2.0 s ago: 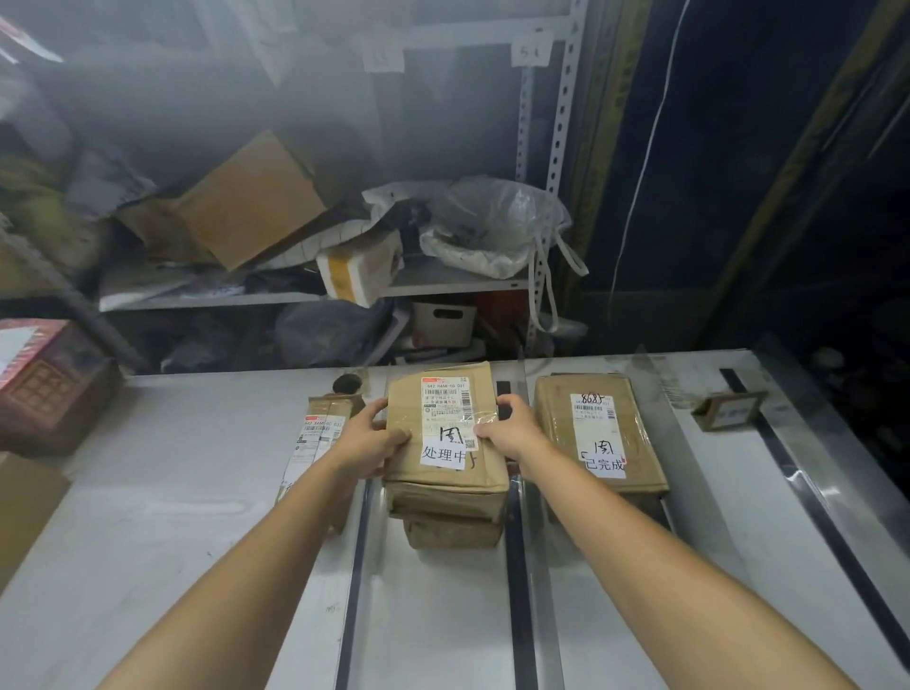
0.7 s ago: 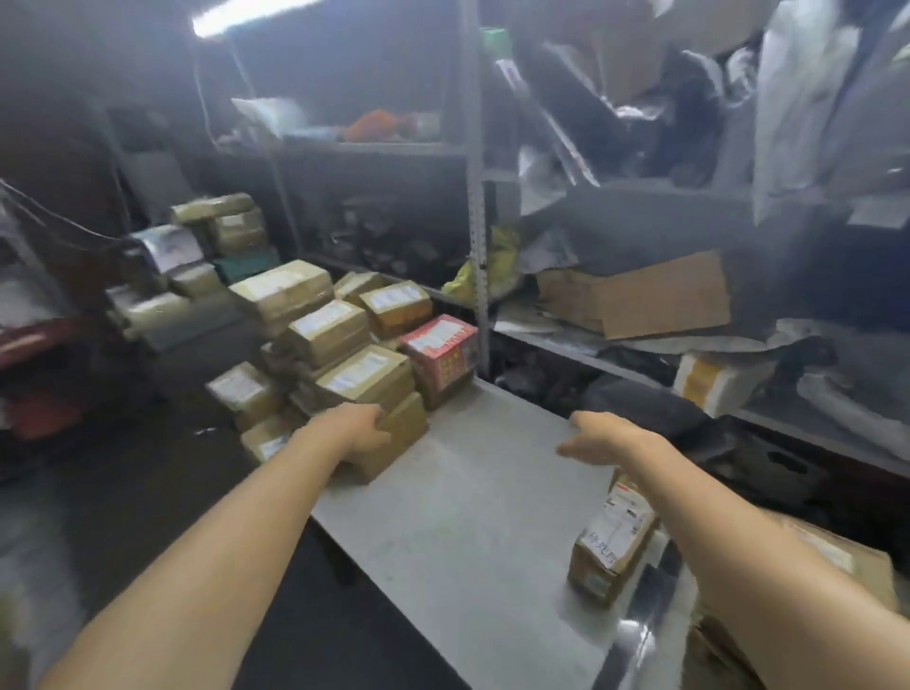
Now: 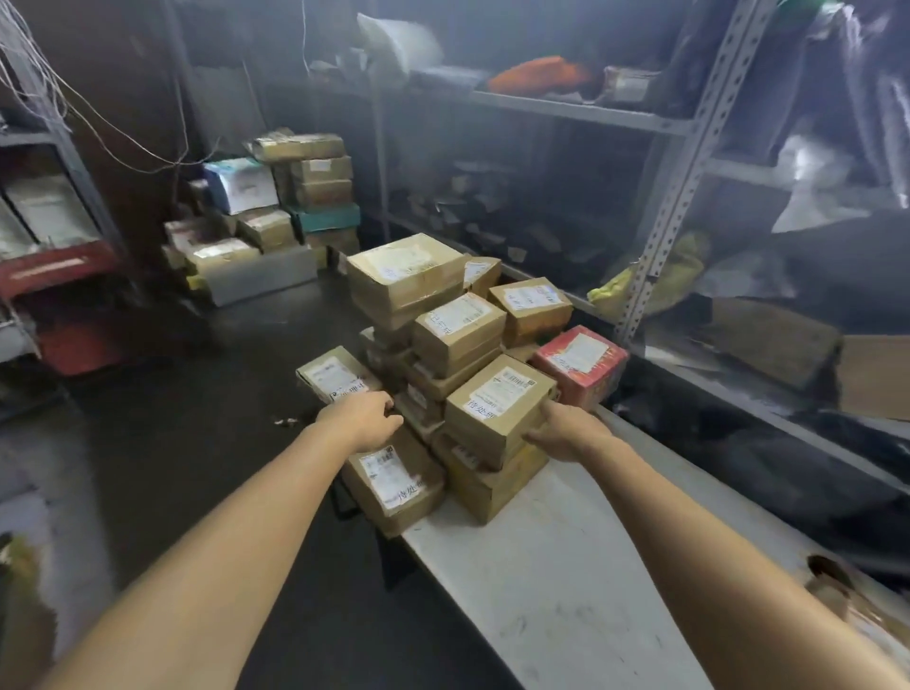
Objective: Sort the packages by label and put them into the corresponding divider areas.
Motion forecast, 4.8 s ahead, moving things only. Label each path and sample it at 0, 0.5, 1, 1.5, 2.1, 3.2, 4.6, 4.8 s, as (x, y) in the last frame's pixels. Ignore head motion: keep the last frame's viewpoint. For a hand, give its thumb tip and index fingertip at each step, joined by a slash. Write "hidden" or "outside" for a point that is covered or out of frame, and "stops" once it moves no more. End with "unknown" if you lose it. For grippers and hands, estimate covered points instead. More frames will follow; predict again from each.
smooth brown box labeled 待处理: (499, 408) (501, 404) (504, 410) (515, 412) (699, 568) outside outside outside
left hand: (400, 413)/(389, 403) (473, 390)/(464, 389) (484, 390)/(481, 379) (496, 394)/(492, 374) (673, 535)/(675, 502) outside (515, 496)/(510, 470) (456, 450)/(449, 431)
right hand: (520, 433)/(531, 412) (524, 407)/(536, 400) (516, 399)/(534, 396) (534, 404)/(559, 400) (741, 585)/(794, 588) outside (725, 565)/(746, 567) (619, 495)/(641, 497)

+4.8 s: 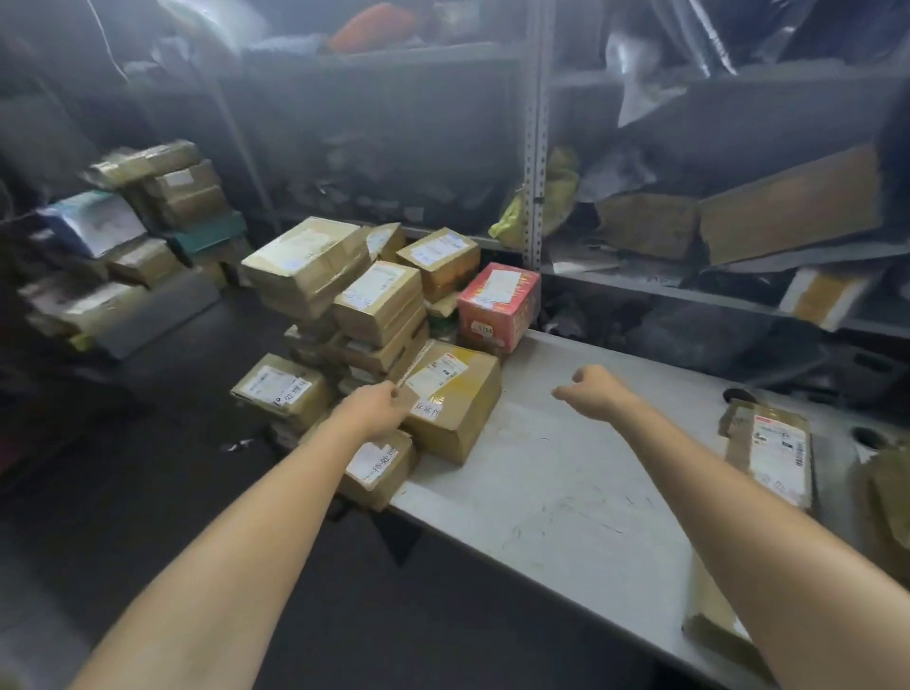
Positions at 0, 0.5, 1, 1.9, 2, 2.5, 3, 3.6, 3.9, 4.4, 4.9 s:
yellow-taped box labeled 异常件: (448, 396) (448, 396) (442, 391) (452, 397) (456, 397) (467, 398) (485, 409) (685, 450) outside outside outside
left hand: (406, 403)/(397, 390) (398, 390)/(401, 383) (423, 390)/(412, 378) (429, 391)/(427, 378) (433, 392)/(427, 377) (448, 387)/(442, 372) (462, 394)/(460, 377) (649, 417)/(658, 375) outside outside outside
right hand: (555, 389)/(575, 385) (458, 398)/(475, 393) (457, 385)/(480, 382) (466, 391)/(493, 375) (468, 391)/(495, 375) (478, 388)/(512, 379) (497, 403)/(531, 391) (712, 450)/(802, 452) outside unknown

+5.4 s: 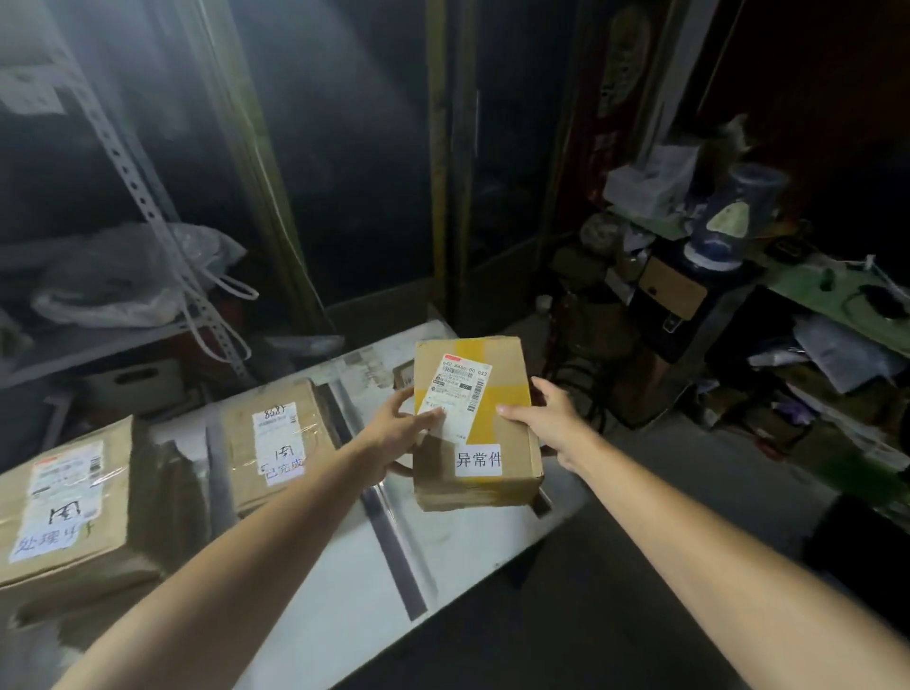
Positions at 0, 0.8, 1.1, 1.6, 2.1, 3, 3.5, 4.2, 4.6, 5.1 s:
yellow-taped box labeled 异常件: (476, 420) (438, 426) (433, 411) (417, 391) (420, 384) hidden hidden hidden hidden hidden
left hand: (445, 412)/(424, 392) (415, 422)/(387, 417) (413, 412)/(388, 408) (400, 393)/(375, 389) (397, 382)/(373, 383) outside unknown
right hand: (499, 409)/(532, 379) (455, 411)/(458, 393) (446, 397)/(451, 378) (432, 376)/(441, 356) (432, 364)/(434, 353) outside unknown

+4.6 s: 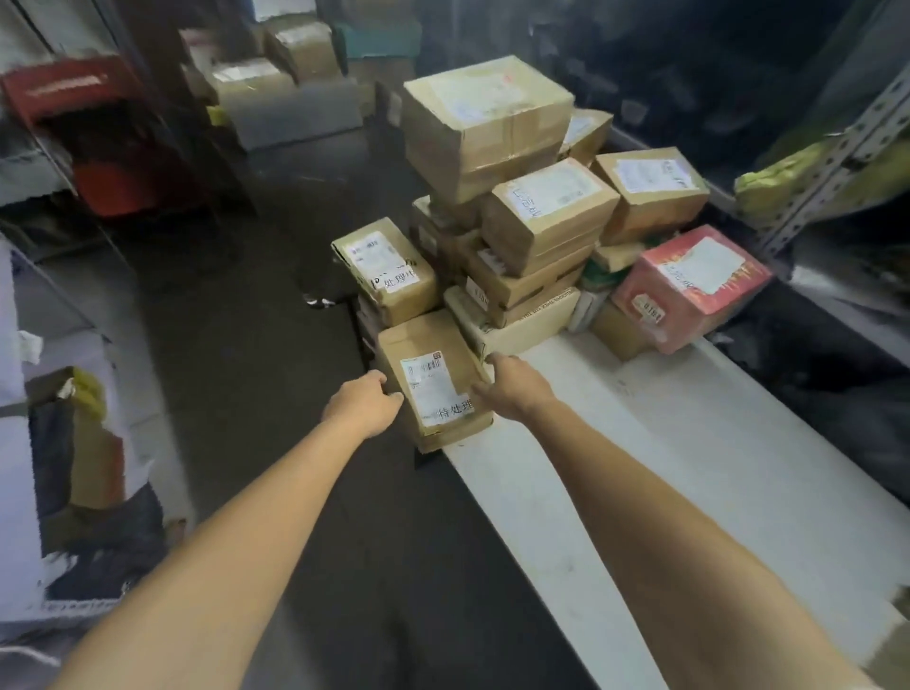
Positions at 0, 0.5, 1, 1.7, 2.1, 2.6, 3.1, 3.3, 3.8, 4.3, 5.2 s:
creased flat box labeled 待处理: (434, 381) (433, 381) (441, 411) (665, 487) (877, 650) outside outside outside outside stops
left hand: (399, 390)/(384, 376) (413, 385)/(377, 353) (412, 413)/(397, 367) (632, 457)/(649, 402) (854, 612)/(872, 526) outside outside outside outside/(906, 679) (598, 337)/(592, 310) (533, 188)/(517, 169)
right hand: (475, 384)/(491, 366) (456, 368)/(472, 352) (461, 398)/(483, 379) (715, 502)/(761, 494) outside outside outside outside outside (789, 449)/(830, 429) (576, 192)/(603, 197)

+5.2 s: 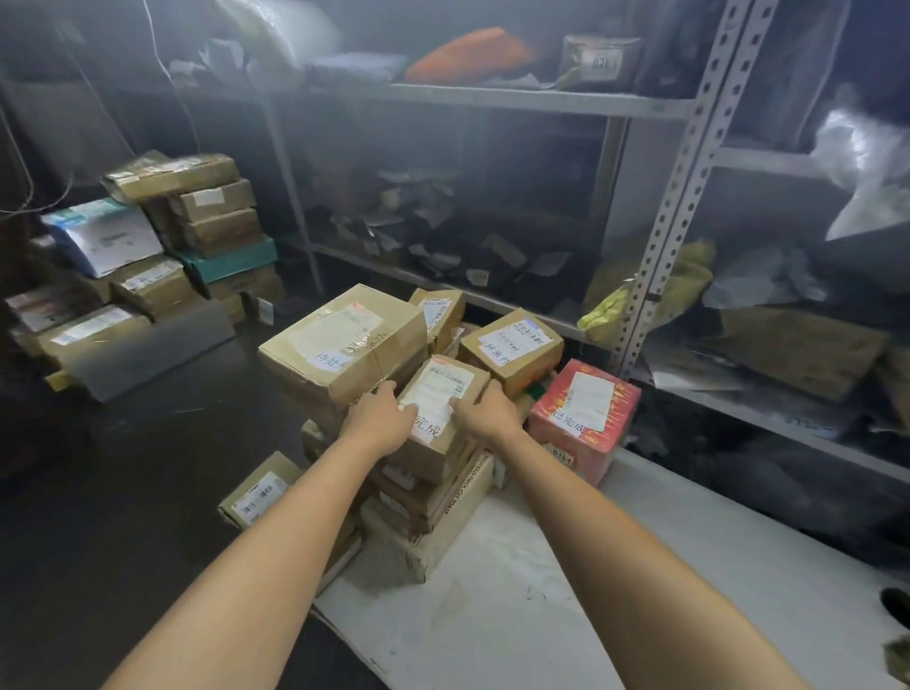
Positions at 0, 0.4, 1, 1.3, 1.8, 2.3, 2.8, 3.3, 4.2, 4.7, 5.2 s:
small brown box labeled 已完成: (438, 411) (435, 413) (537, 463) (749, 578) outside outside hidden outside outside outside outside
left hand: (412, 404)/(392, 383) (413, 411)/(400, 399) (512, 464)/(505, 436) (727, 584)/(705, 537) outside unknown
right hand: (453, 397)/(479, 387) (447, 415)/(459, 399) (557, 483)/(577, 444) (790, 626)/(820, 575) outside unknown

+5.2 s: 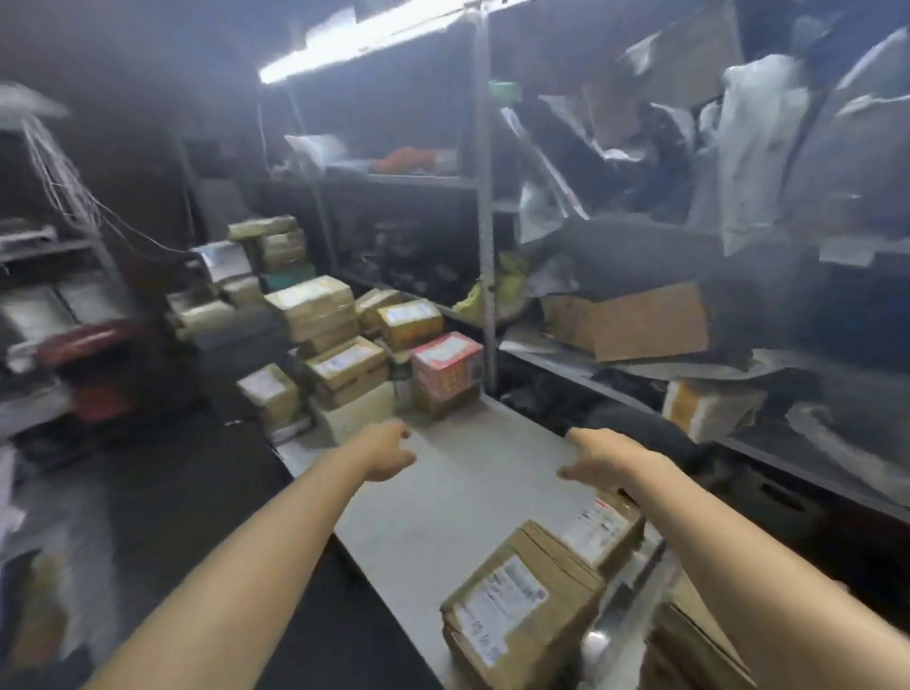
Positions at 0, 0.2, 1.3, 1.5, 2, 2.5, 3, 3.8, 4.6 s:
large pale box labeled 待处理: hidden hidden (292, 292) (295, 295) (307, 299) (331, 289) (397, 368) (512, 525) (515, 558)
left hand: (413, 452)/(406, 430) (290, 436)/(289, 419) (243, 295)/(244, 290) (269, 282)/(270, 280) (299, 288)/(302, 292) (313, 275)/(325, 273) (380, 343)/(402, 336) (481, 482)/(515, 460) (492, 515)/(509, 491)
right hand: (558, 469)/(567, 439) (422, 435)/(438, 410) (302, 300)/(319, 298) (305, 284)/(326, 291) (308, 297)/(331, 300) (328, 285)/(353, 284) (386, 363)/(420, 367) (509, 531)/(573, 542) (528, 565)/(582, 557)

